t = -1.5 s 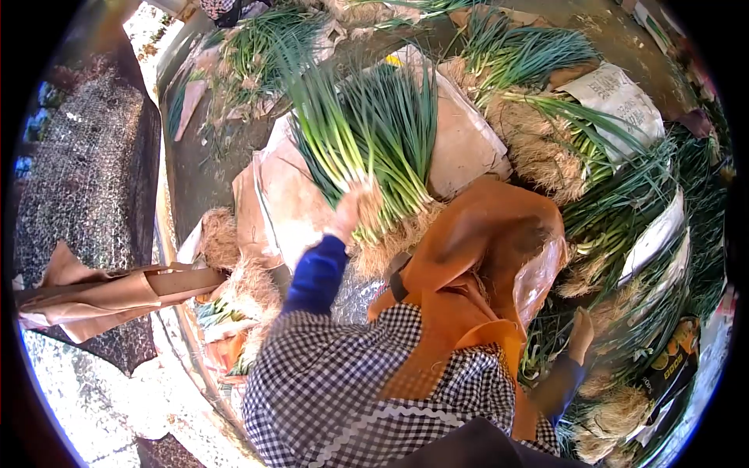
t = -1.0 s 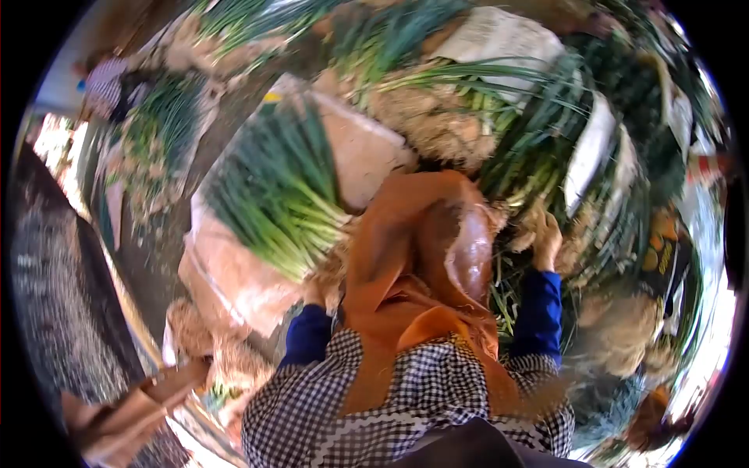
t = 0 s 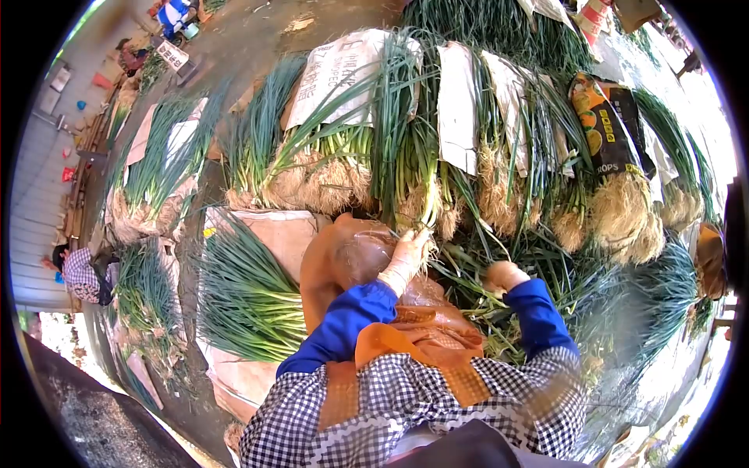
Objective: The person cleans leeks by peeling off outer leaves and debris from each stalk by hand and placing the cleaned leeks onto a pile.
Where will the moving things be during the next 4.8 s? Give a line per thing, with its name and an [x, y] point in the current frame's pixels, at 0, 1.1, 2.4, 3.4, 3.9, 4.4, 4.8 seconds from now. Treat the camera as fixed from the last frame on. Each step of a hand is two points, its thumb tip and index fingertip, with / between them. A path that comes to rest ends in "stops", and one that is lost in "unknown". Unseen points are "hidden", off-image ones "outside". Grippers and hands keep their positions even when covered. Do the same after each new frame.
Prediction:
bunch of leeks: [431, 170] [423, 169] [431, 174] [428, 176] [405, 142] [398, 148] [394, 155]
left hand: [427, 229]/[428, 231] [415, 225]/[422, 234] [414, 224]/[427, 235] [407, 220]/[432, 224] [383, 208]/[397, 212] [372, 213]/[373, 234] [380, 221]/[396, 231]
right hand: [485, 277]/[487, 271] [432, 187]/[421, 186] [478, 268]/[486, 269] [470, 286]/[474, 299] [436, 184]/[445, 189] [426, 192]/[442, 194] [472, 221]/[468, 225]

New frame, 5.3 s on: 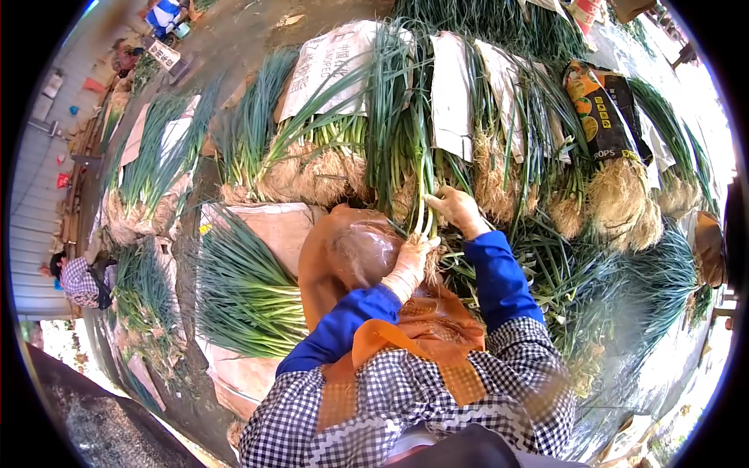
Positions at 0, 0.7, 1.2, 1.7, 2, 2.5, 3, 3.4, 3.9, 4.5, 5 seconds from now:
bunch of leeks: [419, 161] [425, 167] [424, 169] [399, 145] [395, 142] [421, 167] [414, 159] [415, 159] [420, 167] [425, 167] [428, 170]
left hand: [436, 238]/[433, 230] [425, 234]/[432, 231] [421, 231]/[431, 230] [380, 215]/[389, 219] [377, 216]/[386, 219] [428, 239]/[426, 226] [402, 232]/[410, 227] [403, 231]/[409, 232] [431, 235]/[427, 235] [432, 239]/[429, 236] [431, 244]/[431, 233]
right hand: [430, 199]/[440, 200] [487, 240]/[487, 243] [455, 220]/[453, 237] [481, 265]/[487, 272] [434, 196]/[446, 199] [434, 251]/[439, 246] [421, 218]/[419, 228] [417, 218]/[420, 223] [429, 180]/[440, 192] [476, 245]/[485, 246] [453, 235]/[459, 242]

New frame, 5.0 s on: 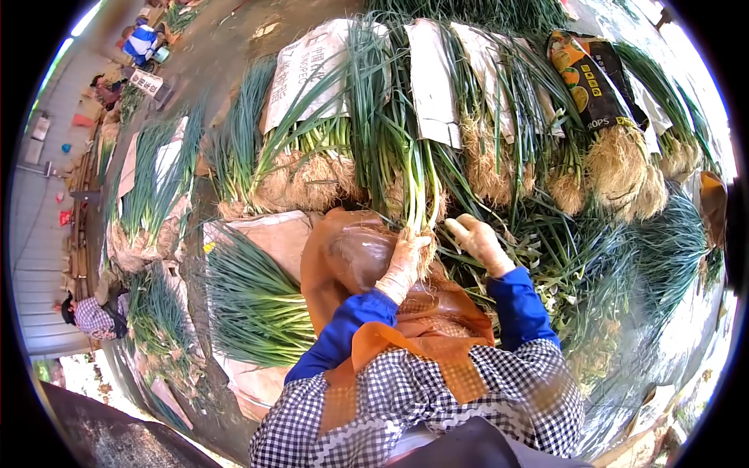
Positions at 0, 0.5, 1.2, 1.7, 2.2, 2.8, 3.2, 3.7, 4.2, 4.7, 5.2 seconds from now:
bunch of leeks: [414, 164] [396, 140] [413, 170] [407, 165] [412, 169] [409, 168] [414, 167] [392, 157] [390, 160] [402, 165] [409, 161]
left hand: [426, 239]/[426, 227] [390, 223]/[400, 223] [429, 242]/[435, 243] [420, 236]/[429, 239] [425, 246]/[433, 244] [413, 244]/[427, 244] [418, 246]/[431, 247] [394, 237]/[406, 238] [392, 233]/[401, 236] [396, 234]/[411, 237] [413, 231]/[417, 223]
right hand: [447, 228]/[454, 234] [439, 188]/[449, 191] [433, 201]/[430, 209] [481, 237]/[489, 239] [424, 190]/[420, 195] [434, 182]/[417, 180] [444, 189]/[422, 192] [479, 281]/[476, 297] [417, 268]/[417, 265] [419, 250]/[417, 257] [425, 237]/[425, 222]

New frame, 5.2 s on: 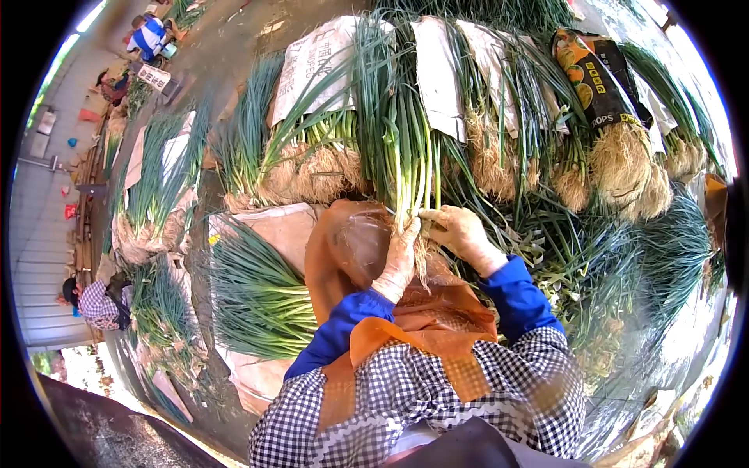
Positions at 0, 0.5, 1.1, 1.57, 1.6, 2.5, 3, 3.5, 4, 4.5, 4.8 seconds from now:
bunch of leeks: [413, 152] [414, 160] [412, 154] [415, 159] [413, 159] [398, 129] [261, 153] [123, 267] [266, 318] hidden hidden
left hand: [416, 221]/[421, 214] [413, 219]/[415, 224] [420, 222]/[421, 223] [432, 231]/[432, 225] [430, 229]/[432, 224] [375, 200]/[387, 199] [151, 190]/[152, 192] [79, 321]/[77, 301] [306, 333]/[311, 327] [277, 273]/[273, 270] [325, 187]/[328, 181]
right hand: [429, 227]/[428, 213] [425, 261]/[423, 257] [428, 189]/[438, 188] [477, 234]/[479, 251] [493, 236]/[492, 254] [411, 246]/[408, 257] [323, 183]/[325, 153] [358, 159]/[358, 158] [407, 174]/[407, 181] [375, 172]/[401, 164] [404, 154]/[418, 148]

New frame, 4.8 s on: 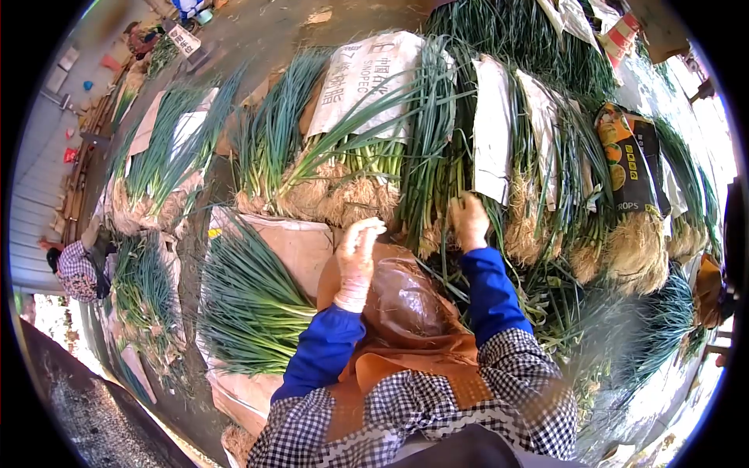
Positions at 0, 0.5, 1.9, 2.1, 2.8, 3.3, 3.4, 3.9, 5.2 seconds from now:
small bunch of leeks: [454, 164] [472, 180] [470, 206] [469, 205] [460, 204] [455, 193] [379, 182] [268, 161] [372, 212]
left hand: [373, 231]/[375, 224] [457, 264]/[457, 255] [459, 282]/[461, 274] [454, 276]/[461, 274] [412, 278]/[428, 264] [375, 293]/[388, 289] [286, 324]/[294, 325] [192, 339]/[194, 331] [464, 297]/[459, 290]
right hand: [444, 203]/[458, 198] [460, 242]/[453, 243] [522, 325]/[533, 324] [477, 281]/[483, 265] [416, 254]/[423, 255] [415, 212]/[426, 209] [434, 208]/[438, 208] [455, 262]/[476, 270] [462, 246]/[466, 245]

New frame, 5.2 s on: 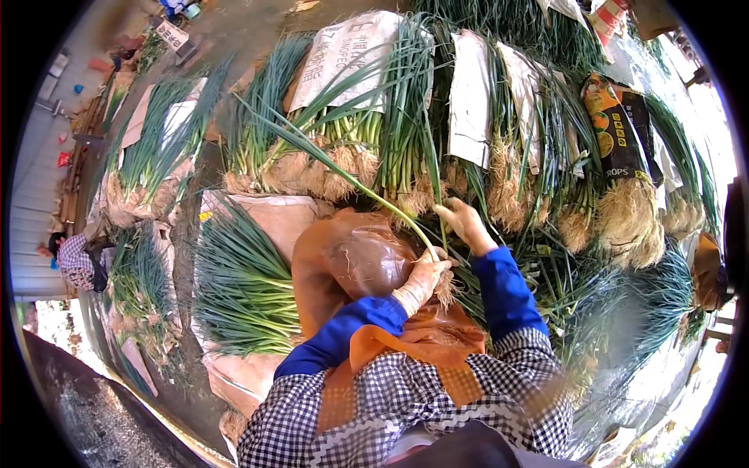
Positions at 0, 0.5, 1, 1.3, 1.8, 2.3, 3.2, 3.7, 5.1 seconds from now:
small bunch of leeks: [351, 178] [350, 181] [353, 182] [365, 186] [348, 159] [311, 153] [373, 173] [400, 190] [407, 193]
left hand: [448, 261]/[443, 255] [437, 251]/[432, 243] [433, 248]/[431, 241] [439, 248]/[441, 237] [406, 210]/[408, 213] [353, 201]/[367, 209] [422, 226]/[422, 226] [440, 244]/[436, 237] [444, 245]/[441, 236]
right hand: [443, 209]/[448, 209] [506, 275]/[516, 278] [459, 269]/[462, 268] [495, 283]/[501, 275] [428, 165]/[440, 162] [432, 159]/[437, 160] [444, 208]/[434, 204] [445, 204]/[453, 212] [448, 203]/[445, 210]

